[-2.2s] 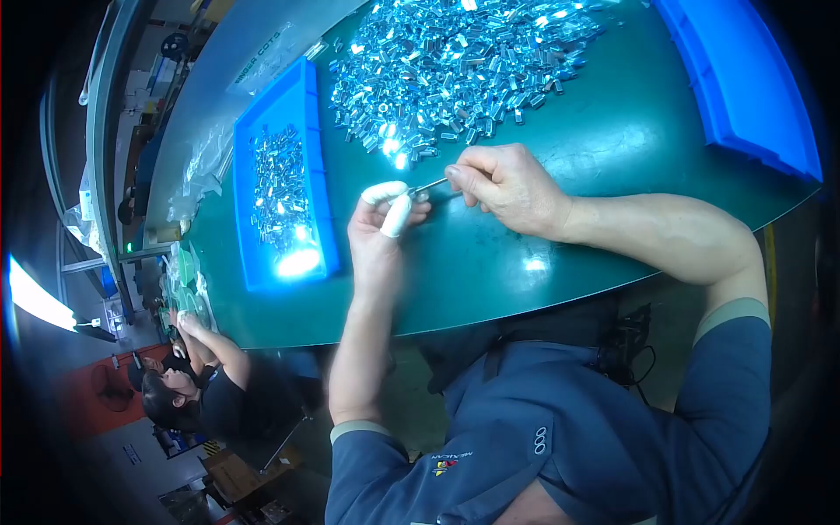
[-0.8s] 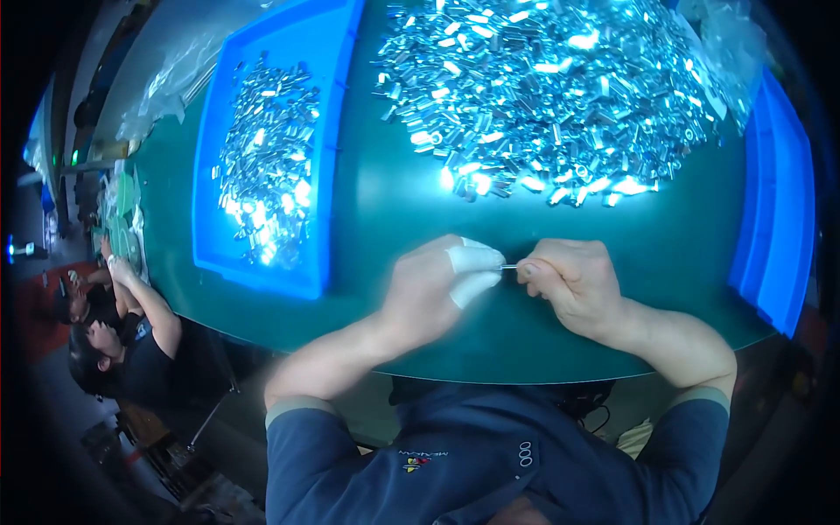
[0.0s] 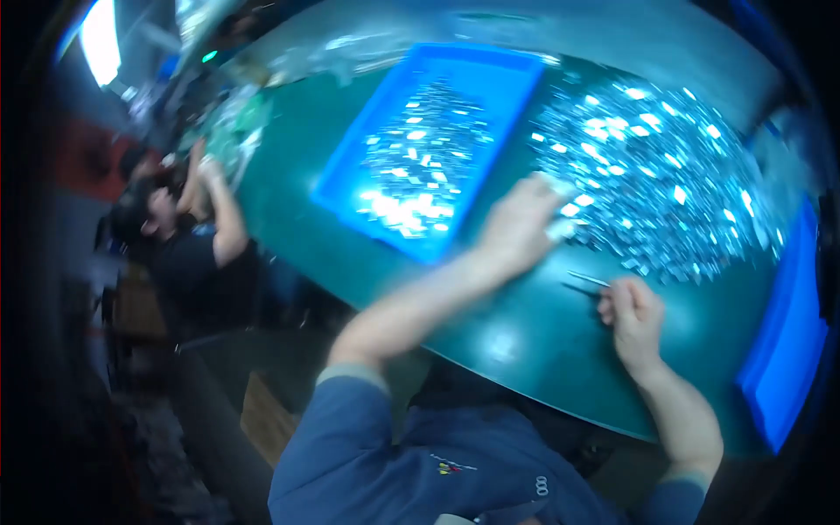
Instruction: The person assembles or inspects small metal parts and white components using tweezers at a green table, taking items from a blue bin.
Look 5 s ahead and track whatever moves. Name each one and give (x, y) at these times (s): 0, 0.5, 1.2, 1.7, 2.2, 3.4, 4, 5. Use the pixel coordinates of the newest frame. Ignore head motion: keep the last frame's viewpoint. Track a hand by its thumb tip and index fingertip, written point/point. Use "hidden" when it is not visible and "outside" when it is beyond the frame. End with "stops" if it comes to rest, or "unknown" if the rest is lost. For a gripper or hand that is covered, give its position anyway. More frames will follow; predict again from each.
thin metal rod: (589, 278) (593, 277) (581, 280) (582, 279) hidden (553, 268) (560, 282) (562, 285)
left hand: (568, 226)/(571, 195) (567, 238)/(564, 225) (521, 234)/(530, 219) (526, 242)/(530, 232) (549, 287)/(560, 278) (513, 259)/(529, 244) (523, 276)/(526, 262) (535, 286)/(541, 273)
right hand: (615, 283)/(603, 296) (619, 277)/(609, 292) (605, 285)/(596, 296) (607, 285)/(597, 294) (591, 289)/(592, 308) (576, 280)/(566, 293) (582, 292)/(582, 297) (580, 292)/(579, 293)

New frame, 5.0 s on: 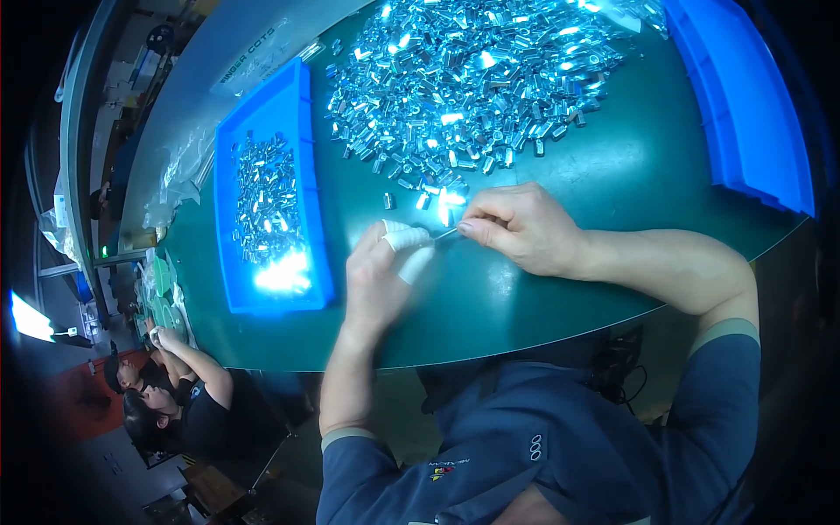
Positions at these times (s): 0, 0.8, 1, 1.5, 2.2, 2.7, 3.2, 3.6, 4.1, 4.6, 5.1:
thin metal rod: (446, 234) (435, 223) (436, 228) (438, 223) (451, 236) (448, 232) (448, 230) (439, 222) (436, 226) (442, 205) (454, 214)
small shiny metal sleeve: (388, 201) (388, 201) (388, 201) (412, 227) (446, 236) (437, 236) hidden hidden hidden hidden hidden
small shiny metal sleeve: hidden hidden hidden hidden hidden hidden hidden hidden (406, 202) (417, 210) (439, 220)
left hand: (428, 251)/(421, 238) (375, 238)/(367, 232) (330, 220)/(325, 198) (411, 235)/(404, 218) (447, 244)/(437, 228) (447, 242)/(438, 223) (433, 241)/(424, 226) (337, 219)/(322, 203) (403, 212)/(406, 190) (413, 221)/(405, 205) (430, 231)/(427, 214)
right hand: (466, 227)/(472, 227) (462, 221)/(472, 238) (461, 219)/(479, 238) (465, 218)/(473, 227) (459, 232)/(480, 249) (463, 227)/(472, 230) (460, 215)/(479, 239) (461, 207)/(477, 232) (462, 217)/(481, 229) (469, 199)/(474, 209) (467, 209)/(475, 219)

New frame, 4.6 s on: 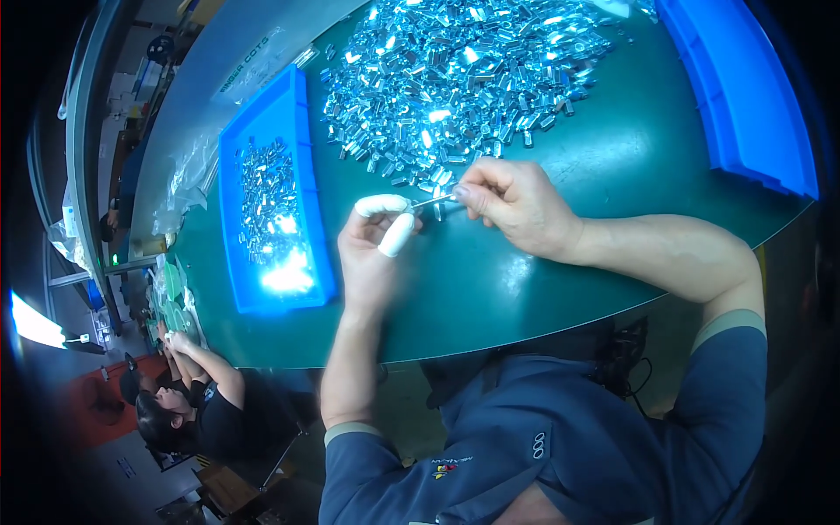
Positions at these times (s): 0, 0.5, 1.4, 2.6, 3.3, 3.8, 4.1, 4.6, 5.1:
thin metal rod: (433, 201) (445, 210) (439, 203) (435, 204) (444, 217) (432, 208) (431, 210) (429, 213) (429, 219)
small shiny metal sleeve: (411, 207) (433, 216) hidden hidden hidden hidden hidden hidden hidden
small shiny metal sleeve: hidden hidden hidden (415, 209) (439, 219) hidden hidden hidden hidden
left hand: (407, 218)/(399, 203) (424, 227)/(421, 210) (341, 233)/(335, 220) (408, 213)/(405, 199) (437, 228)/(429, 217) (295, 227)/(280, 214) (356, 168)/(338, 136) (393, 199)/(389, 173) (397, 227)/(389, 210)
right hand: (460, 194)/(465, 204) (458, 204)/(467, 214) (458, 181)/(471, 213) (457, 192)/(464, 204) (448, 211)/(460, 228) (455, 191)/(465, 217) (452, 197)/(465, 221) (452, 202)/(463, 221) (451, 210)/(466, 224)

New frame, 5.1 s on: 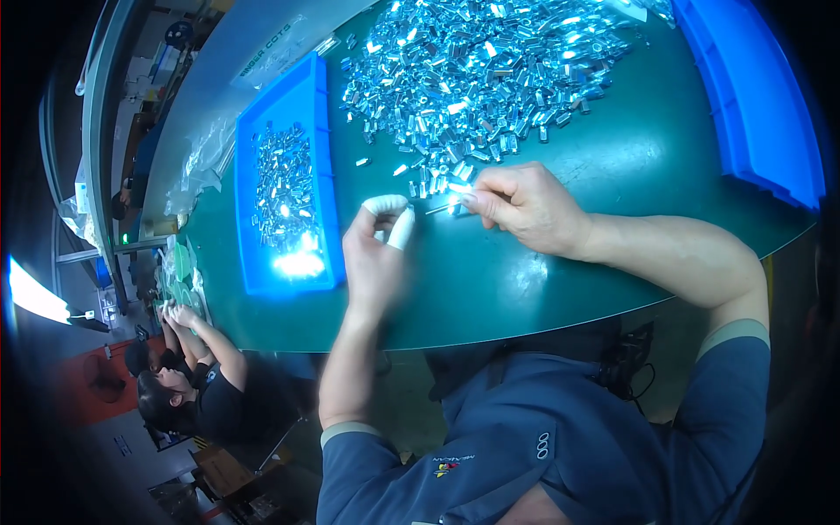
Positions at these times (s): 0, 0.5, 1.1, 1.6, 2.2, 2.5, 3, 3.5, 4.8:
thin metal rod: (444, 207) (448, 202) (460, 214) (448, 208) (444, 208) (443, 198) (450, 200) (456, 208) (445, 201)
small shiny metal sleeve: (411, 207) (427, 207) (459, 218) hidden hidden hidden hidden hidden hidden
small shiny metal sleeve: (362, 161) (362, 161) (362, 161) (362, 161) (378, 163) (410, 190) (431, 202) (444, 213) hidden
left hand: (411, 215)/(404, 198) (416, 211)/(415, 196) (453, 226)/(450, 211) (348, 215)/(340, 204) (380, 181)/(378, 162) (405, 199)/(400, 183) (428, 211)/(422, 196) (447, 220)/(443, 203) (343, 213)/(333, 199)
right hand: (466, 200)/(480, 215) (472, 193)/(479, 205) (462, 212)/(479, 227) (471, 191)/(481, 215) (469, 198)/(477, 212) (469, 195)/(475, 207) (472, 193)/(479, 211) (470, 201)/(478, 216) (471, 182)/(488, 213)

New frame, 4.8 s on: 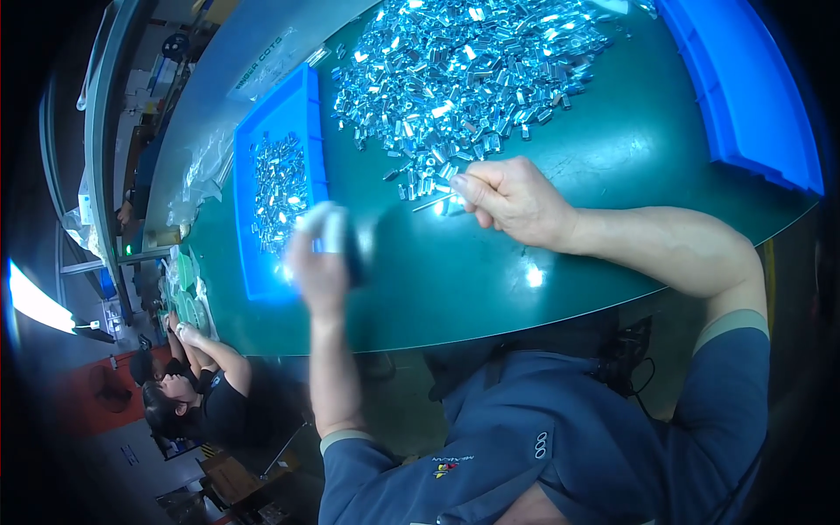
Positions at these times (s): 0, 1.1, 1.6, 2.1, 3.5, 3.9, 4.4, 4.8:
thin metal rod: (432, 202) (440, 202) (445, 211) (434, 202) (444, 217) (438, 225) (433, 203) (429, 204)
small shiny metal sleeve: (391, 175) (428, 205) (439, 213) hidden hidden hidden hidden hidden
small shiny metal sleeve: (402, 192) (402, 192) (402, 192) (402, 192) (440, 220) hidden hidden hidden
left hand: (337, 218)/(327, 204) (426, 218)/(419, 205) (432, 226)/(425, 216) (386, 209)/(387, 184) (445, 230)/(436, 215) (432, 237)/(424, 224) (379, 213)/(378, 186) (404, 216)/(401, 199)
right hand: (456, 182)/(475, 212) (457, 192)/(467, 209) (450, 198)/(468, 222) (456, 185)/(468, 213) (449, 211)/(468, 223) (449, 209)/(469, 230) (452, 187)/(469, 216) (451, 195)/(467, 216)

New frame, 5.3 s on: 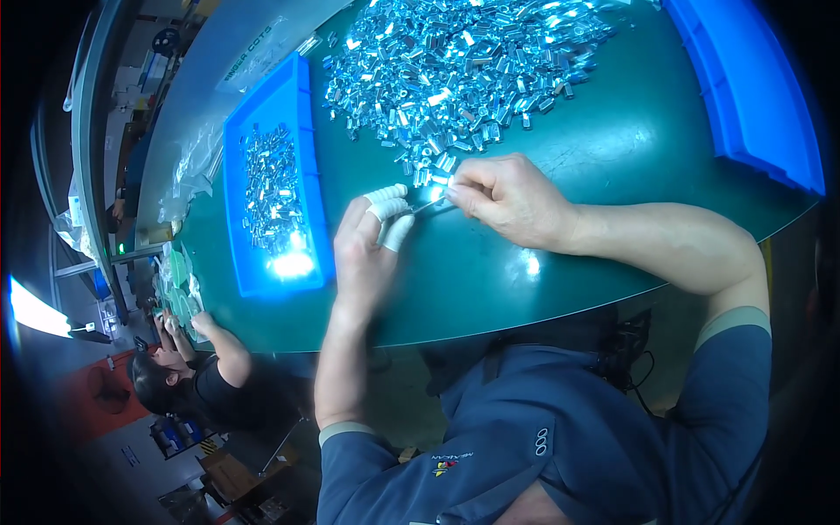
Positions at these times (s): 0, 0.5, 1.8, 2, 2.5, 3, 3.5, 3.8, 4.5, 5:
thin metal rod: (429, 203) (437, 202) (438, 207) (438, 209) (431, 203) (424, 172) (427, 189) (429, 191) (450, 197) (452, 195)
small shiny metal sleeve: (411, 211) (423, 208) (433, 210) (434, 210) hidden hidden hidden hidden hidden hidden
small shiny metal sleeve: hidden hidden hidden hidden hidden hidden (407, 195) (410, 194) (441, 201) hidden
left hand: (410, 218)/(402, 204) (420, 218)/(411, 205) (433, 220)/(422, 208) (434, 218)/(424, 206) (356, 221)/(348, 212) (430, 209)/(420, 194) (409, 204)/(399, 195) (410, 206)/(401, 194) (443, 211)/(429, 202) (453, 202)/(440, 192)
right hand: (451, 195)/(471, 202) (456, 198)/(470, 205) (448, 203)/(459, 205) (450, 207)/(465, 203) (450, 186)/(471, 213) (455, 177)/(463, 186) (455, 189)/(468, 193) (456, 191)/(469, 193) (463, 190)/(470, 192) (464, 185)/(473, 196)

